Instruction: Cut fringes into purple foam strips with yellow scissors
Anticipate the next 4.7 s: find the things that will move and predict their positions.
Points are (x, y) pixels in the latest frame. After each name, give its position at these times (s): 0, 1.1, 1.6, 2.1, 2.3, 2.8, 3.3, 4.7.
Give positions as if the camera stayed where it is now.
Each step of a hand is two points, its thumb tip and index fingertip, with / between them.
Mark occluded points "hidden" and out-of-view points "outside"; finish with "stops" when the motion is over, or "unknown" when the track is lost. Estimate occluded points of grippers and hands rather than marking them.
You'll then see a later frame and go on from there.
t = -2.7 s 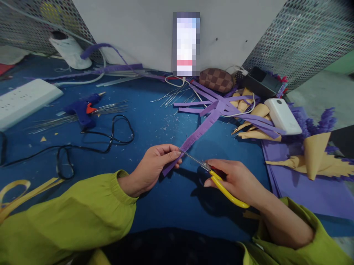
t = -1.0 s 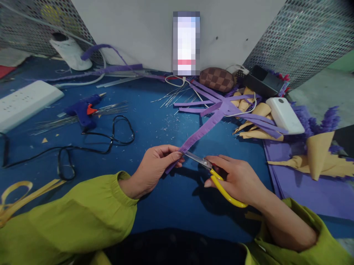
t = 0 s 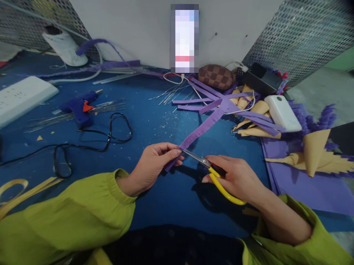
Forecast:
right hand: (202, 179)/(203, 163) (200, 180)/(202, 161) (202, 181)/(203, 164) (202, 181)/(204, 166) (202, 180)/(203, 165) (202, 179)/(203, 167) (202, 180)/(202, 167) (201, 180)/(207, 174)

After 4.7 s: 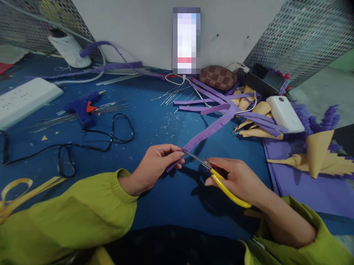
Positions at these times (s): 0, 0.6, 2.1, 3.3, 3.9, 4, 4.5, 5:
left hand: (186, 153)/(184, 155) (185, 153)/(184, 153) (186, 153)/(184, 154) (185, 151)/(183, 154) (185, 151)/(183, 155) (185, 152)/(183, 156) (182, 145)/(183, 149) (184, 151)/(182, 153)
right hand: (203, 181)/(208, 174) (202, 181)/(204, 162) (204, 180)/(204, 164) (204, 182)/(205, 165) (203, 182)/(205, 168) (203, 183)/(206, 170) (205, 179)/(206, 165) (204, 182)/(207, 171)

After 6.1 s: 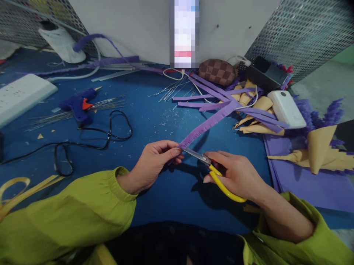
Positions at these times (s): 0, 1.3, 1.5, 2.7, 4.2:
long purple foam strip: (209, 123) (210, 122) (211, 120) (210, 130) (211, 132)
left hand: (185, 150)/(182, 150) (186, 151)/(181, 154) (185, 152)/(180, 157) (183, 148)/(182, 147) (184, 151)/(182, 152)
right hand: (202, 178)/(203, 161) (203, 178)/(203, 165) (203, 175)/(204, 162) (203, 177)/(204, 167) (204, 180)/(207, 173)

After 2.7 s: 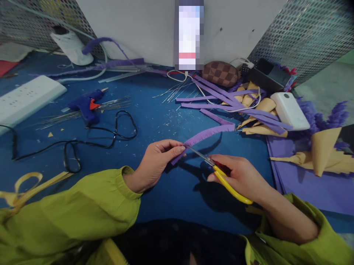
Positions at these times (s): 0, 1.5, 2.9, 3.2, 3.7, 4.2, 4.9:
yellow-handled scissors: (216, 169) (218, 171) (214, 171) (219, 165) (268, 175) (295, 189) (253, 151)
long purple foam strip: (213, 130) (214, 132) (214, 133) (214, 133) (194, 165) (259, 105) (188, 119)
left hand: (187, 148)/(186, 147) (187, 151)/(185, 151) (187, 149)/(185, 152) (185, 146)/(182, 150) (155, 173)/(158, 179) (250, 69)/(265, 51) (175, 126)/(178, 124)
right hand: (206, 177)/(206, 167) (207, 179)/(209, 173) (204, 178)/(205, 165) (210, 174)/(213, 164) (279, 175)/(239, 155) (320, 180)/(267, 159) (243, 161)/(224, 132)

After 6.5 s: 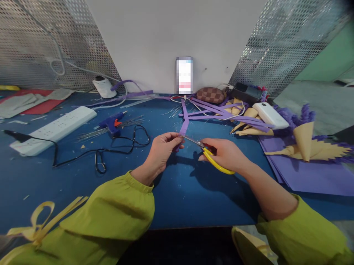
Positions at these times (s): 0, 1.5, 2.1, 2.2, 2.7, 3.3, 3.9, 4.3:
right hand: (198, 157)/(202, 151) (200, 157)/(209, 156) (199, 158)/(202, 151) (199, 159)/(203, 152) (198, 158)/(208, 156) (200, 159)/(209, 158) (199, 158)/(209, 157) (198, 159)/(203, 152)

